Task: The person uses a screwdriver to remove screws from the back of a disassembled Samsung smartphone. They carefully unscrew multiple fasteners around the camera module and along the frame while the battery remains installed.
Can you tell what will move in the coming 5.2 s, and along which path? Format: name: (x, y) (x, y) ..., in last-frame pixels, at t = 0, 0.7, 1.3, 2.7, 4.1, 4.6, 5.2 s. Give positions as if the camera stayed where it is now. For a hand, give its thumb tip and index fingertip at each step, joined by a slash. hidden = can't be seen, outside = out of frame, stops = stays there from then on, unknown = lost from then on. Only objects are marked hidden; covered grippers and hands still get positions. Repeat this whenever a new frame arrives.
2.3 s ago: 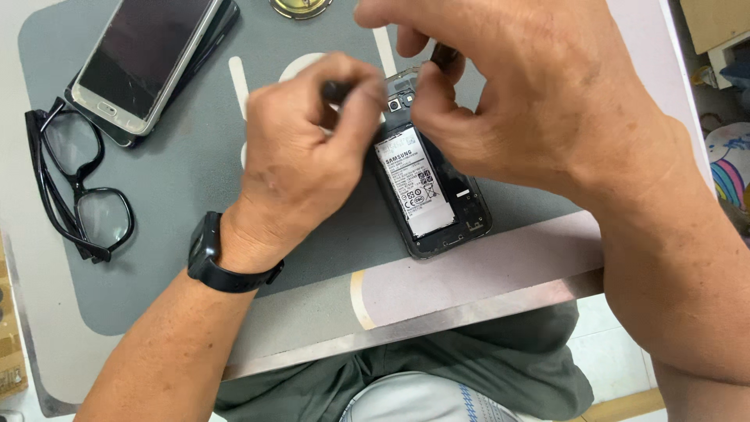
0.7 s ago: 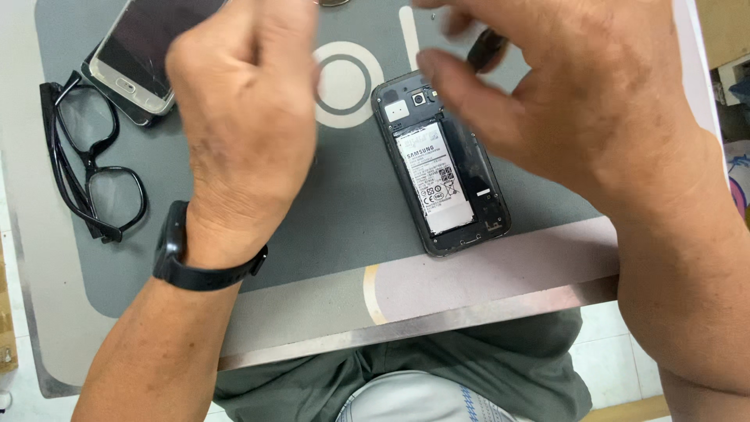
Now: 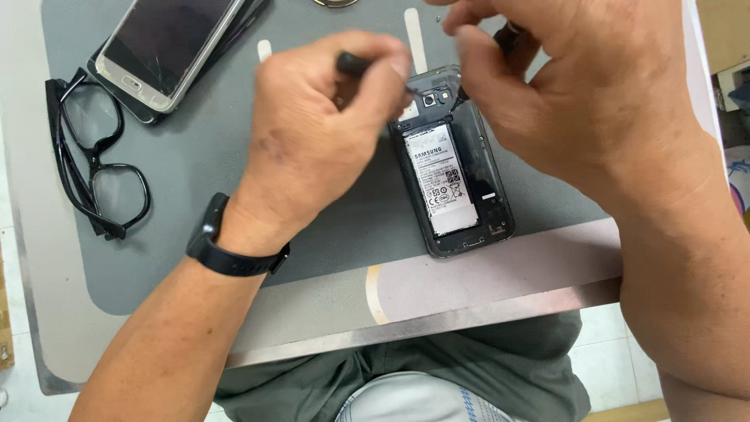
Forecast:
small thin black screwdriver: (373, 74) (394, 92) (401, 96) (393, 111) stops
left hand: (398, 61)/(411, 71) (418, 90)/(427, 104) (431, 91)/(435, 104) (424, 105)/(428, 109) (424, 99)/(428, 105) stops
right hand: (479, 31)/(457, 32) (473, 30)/(467, 26) (488, 39)/(477, 14) (490, 40)/(471, 21) (496, 39)/(473, 23) (493, 40)/(472, 29) (493, 41)/(473, 30)

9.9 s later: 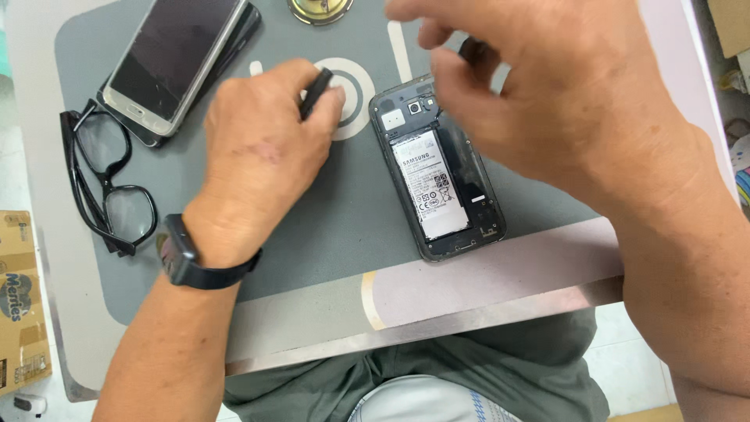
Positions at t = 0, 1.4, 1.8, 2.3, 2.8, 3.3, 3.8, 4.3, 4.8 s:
black precision screwdriver with silver rings: (472, 52) (452, 76) (453, 77) (444, 93) (383, 86) (400, 68) (412, 51) (396, 74) (392, 74)
small thin black screwdriver: (314, 93) (329, 61) stops
left hand: (334, 87)/(305, 106) (362, 142)/(363, 100) (365, 143)/(366, 100) (365, 140)/(367, 99) (350, 129)/(371, 102) (344, 115)/(374, 101) (350, 102)/(375, 99) (347, 101)/(369, 100) (349, 113)/(369, 99)
right hand: (457, 52)/(408, 24) (420, 63)/(404, 38) (419, 76)/(413, 40) (421, 82)/(394, 64) (390, 93)/(323, 77) (397, 60)/(341, 57) (391, 48)/(349, 54) (369, 71)/(337, 58) (406, 84)/(340, 61)

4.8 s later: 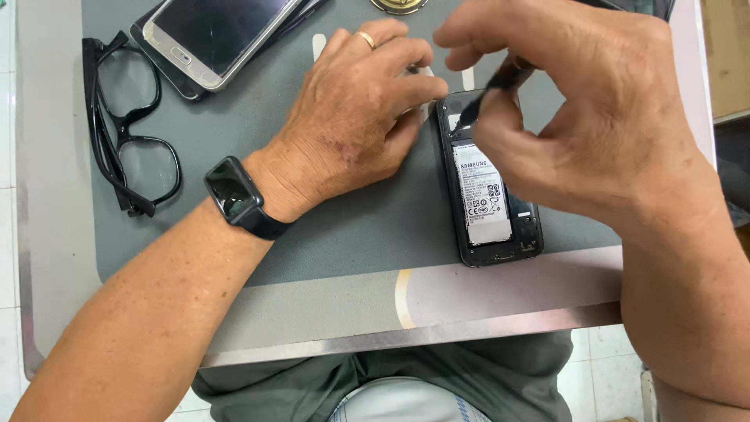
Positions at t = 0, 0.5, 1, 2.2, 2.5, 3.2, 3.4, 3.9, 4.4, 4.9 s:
black precision screwdriver with silver rings: (504, 77) (517, 65) (518, 66) stops
left hand: (410, 108)/(437, 98) (414, 107)/(456, 96) (401, 105)/(464, 88) (406, 119)/(451, 107) (405, 122)/(451, 108) (404, 124)/(451, 111) (405, 122)/(450, 110) (403, 123)/(452, 112) (402, 121)/(451, 104) (396, 78)/(411, 42)
right hand: (511, 89)/(456, 53) (506, 59)/(465, 37) (494, 61)/(465, 30) (514, 58)/(472, 30) (512, 61)/(469, 31) (514, 61)/(471, 32) (515, 60)/(471, 32) (513, 60)/(467, 31) (512, 64)/(467, 36) (516, 65)/(468, 32)

